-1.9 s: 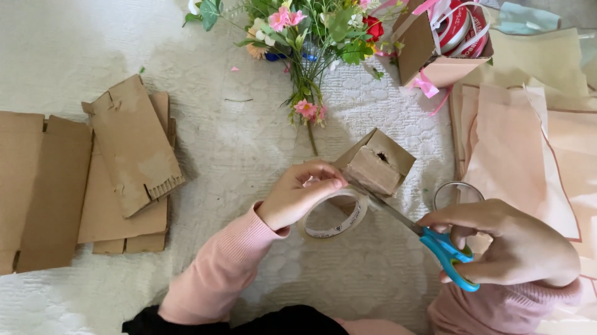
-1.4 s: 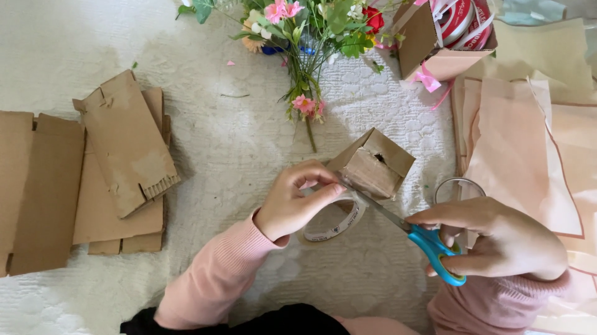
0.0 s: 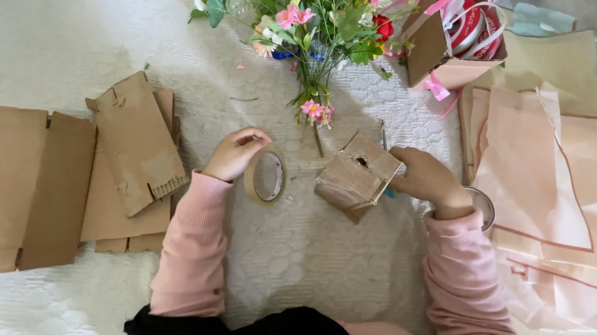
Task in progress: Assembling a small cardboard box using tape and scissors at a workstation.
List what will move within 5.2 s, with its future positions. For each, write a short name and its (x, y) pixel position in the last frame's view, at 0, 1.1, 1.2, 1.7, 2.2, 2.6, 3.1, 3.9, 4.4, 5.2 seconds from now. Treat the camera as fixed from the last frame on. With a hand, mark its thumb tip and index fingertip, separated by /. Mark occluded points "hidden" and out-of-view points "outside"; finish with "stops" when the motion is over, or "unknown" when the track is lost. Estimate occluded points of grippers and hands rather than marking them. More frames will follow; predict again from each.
small cardboard box: (357, 175) (294, 240) (299, 224) (355, 192) (351, 196) (349, 199) (353, 209) (351, 204) stops
roll of clear yellowish tape: (265, 175) (258, 164) stops
left hand: (268, 141)/(272, 138) (276, 142)/(297, 141) (252, 138)/(281, 139) (350, 226)/(340, 158) (358, 228)/(327, 161) (353, 246)/(325, 162) (370, 244)/(347, 172) (365, 238)/(355, 188) (362, 240)/(349, 170) (360, 241)/(344, 172)
right hand: (385, 183)/(389, 164) (322, 247)/(301, 208) (333, 234)/(318, 187) (350, 230)/(340, 158) (372, 248)/(353, 151) (350, 244)/(361, 169) (362, 250)/(364, 180) (349, 250)/(357, 176) (369, 252)/(349, 175) (355, 248)/(347, 187)

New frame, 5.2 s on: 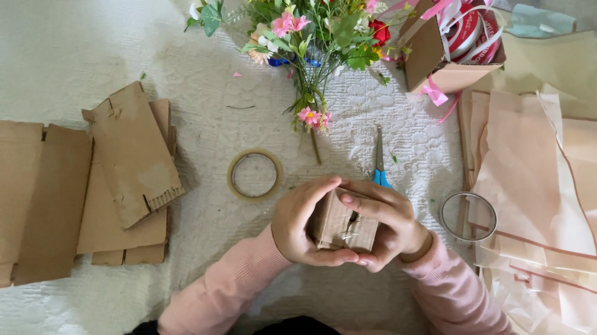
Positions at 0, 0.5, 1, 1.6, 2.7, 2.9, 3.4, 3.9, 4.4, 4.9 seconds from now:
small cardboard box: (345, 221) (346, 225) (339, 220) (336, 219) (344, 226) (364, 247) (361, 274) (359, 274) (355, 228) (356, 229)
left hand: (357, 258)/(340, 186) (359, 258)/(341, 182) (356, 262)/(339, 183) (351, 258)/(333, 181) (362, 271)/(337, 186) (371, 282)/(355, 208) (338, 305)/(354, 261) (347, 298)/(352, 263) (370, 266)/(339, 184) (376, 261)/(349, 195)
right hand: (352, 264)/(344, 201) (342, 259)/(337, 199) (344, 256)/(339, 238) (338, 256)/(337, 243) (338, 270)/(356, 188) (366, 281)/(356, 204) (384, 334)/(347, 241) (372, 319)/(347, 237) (371, 264)/(364, 193) (370, 266)/(356, 195)

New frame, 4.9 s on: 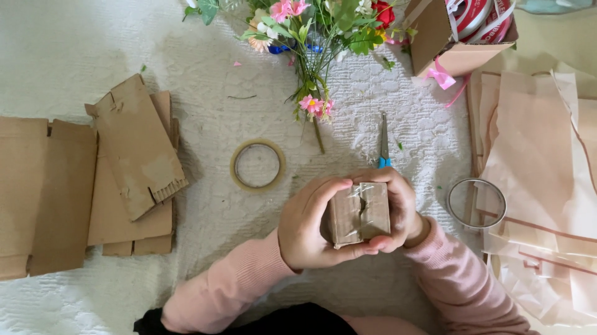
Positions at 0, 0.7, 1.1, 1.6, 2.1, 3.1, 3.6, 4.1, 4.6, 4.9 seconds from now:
small cardboard box: (358, 215) (345, 200) (337, 194) (335, 192) (337, 192) (341, 190) (333, 186) (337, 188) (351, 207) (361, 229)
left hand: (377, 246)/(349, 181) (352, 229)/(347, 173) (329, 205)/(332, 141) (318, 194)/(330, 141) (320, 196)/(333, 140) (322, 196)/(334, 140) (311, 189)/(321, 135) (316, 194)/(323, 139) (335, 232)/(342, 167) (343, 251)/(357, 187)
right hand: (372, 252)/(358, 181) (388, 241)/(388, 178) (367, 212)/(371, 191) (368, 207)/(367, 184) (363, 207)/(370, 188) (367, 205)/(371, 190) (357, 206)/(359, 212) (372, 215)/(374, 205) (412, 259)/(419, 251) (425, 255)/(441, 256)

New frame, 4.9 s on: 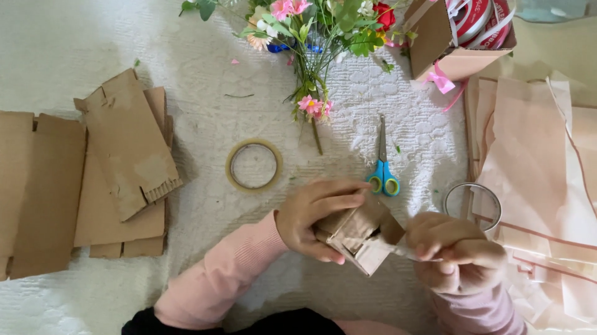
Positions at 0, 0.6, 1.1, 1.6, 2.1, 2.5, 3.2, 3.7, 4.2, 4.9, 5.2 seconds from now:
small cardboard box: (361, 234) (351, 201) (349, 202) (336, 231) (335, 230) (329, 215) (315, 181) (332, 169) (354, 180) (349, 182) (353, 190)
left hand: (342, 256)/(357, 191) (332, 222)/(336, 172) (351, 232)/(333, 169) (327, 285)/(356, 181) (326, 283)/(349, 193) (318, 272)/(342, 181) (330, 232)/(311, 134) (347, 197)/(314, 161) (356, 221)/(346, 180) (344, 209)/(349, 192) (346, 216)/(352, 200)
right hand: (427, 261)/(443, 263) (388, 267)/(391, 264) (373, 267)/(369, 266) (372, 298)/(359, 299) (368, 304)/(352, 302) (352, 280)/(344, 275) (334, 227)/(332, 222) (363, 201)/(381, 163) (352, 228)/(354, 176) (348, 209)/(360, 179) (348, 218)/(360, 186)

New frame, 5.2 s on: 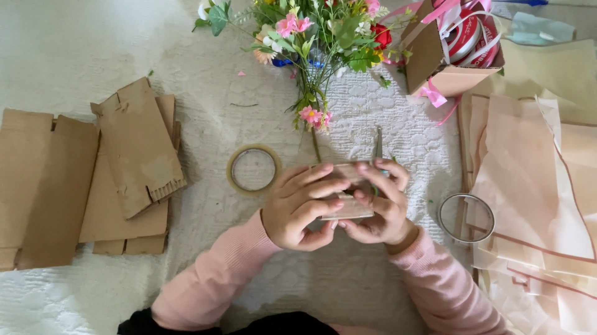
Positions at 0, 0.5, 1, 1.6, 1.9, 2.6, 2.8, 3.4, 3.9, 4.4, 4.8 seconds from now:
small cardboard box: (347, 193) (340, 199) (342, 208) (338, 194) (332, 157) (333, 202) (345, 213) (358, 217) (349, 215) (363, 221) (364, 227)
left hand: (339, 217)/(345, 201) (334, 224)/(347, 201) (335, 232)/(351, 208) (330, 230)/(320, 163) (334, 194)/(312, 147) (311, 165)/(309, 143) (304, 190)/(317, 164) (332, 211)/(345, 197) (329, 229)/(332, 215) (336, 230)/(346, 213) (340, 234)/(356, 199)
right hand: (342, 220)/(353, 190) (339, 233)/(347, 191) (341, 235)/(350, 196) (337, 224)/(358, 162) (336, 202)/(336, 178) (343, 246)/(343, 177) (358, 251)/(358, 177) (386, 271)/(370, 180) (377, 227)/(405, 218) (371, 223)/(379, 208) (372, 231)/(364, 198)

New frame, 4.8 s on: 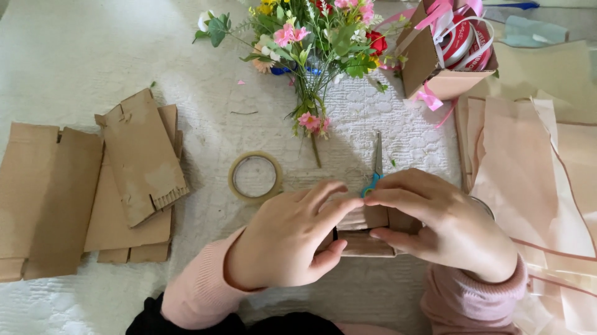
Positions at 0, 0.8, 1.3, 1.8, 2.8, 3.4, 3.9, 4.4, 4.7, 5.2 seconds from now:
small cardboard box: (366, 230) (359, 215) (359, 219) (356, 221) (348, 231) (351, 228) (344, 230) stops
left hand: (342, 238)/(357, 203) (330, 193)/(341, 187) (349, 223)/(364, 165) (349, 243)/(362, 167) (339, 180)/(323, 204) (346, 193)/(335, 199) (335, 194)/(326, 208) (335, 196)/(336, 190) (339, 188)/(323, 195) (339, 176)/(320, 197)
right hand: (374, 234)/(364, 202) (373, 194)/(367, 182) (370, 191)/(370, 171) (373, 185)/(375, 182) (350, 202)/(349, 188) (355, 202)/(355, 189) (344, 209)/(340, 191) (344, 210)/(335, 192) (344, 202)/(338, 189) (342, 201)/(342, 187)

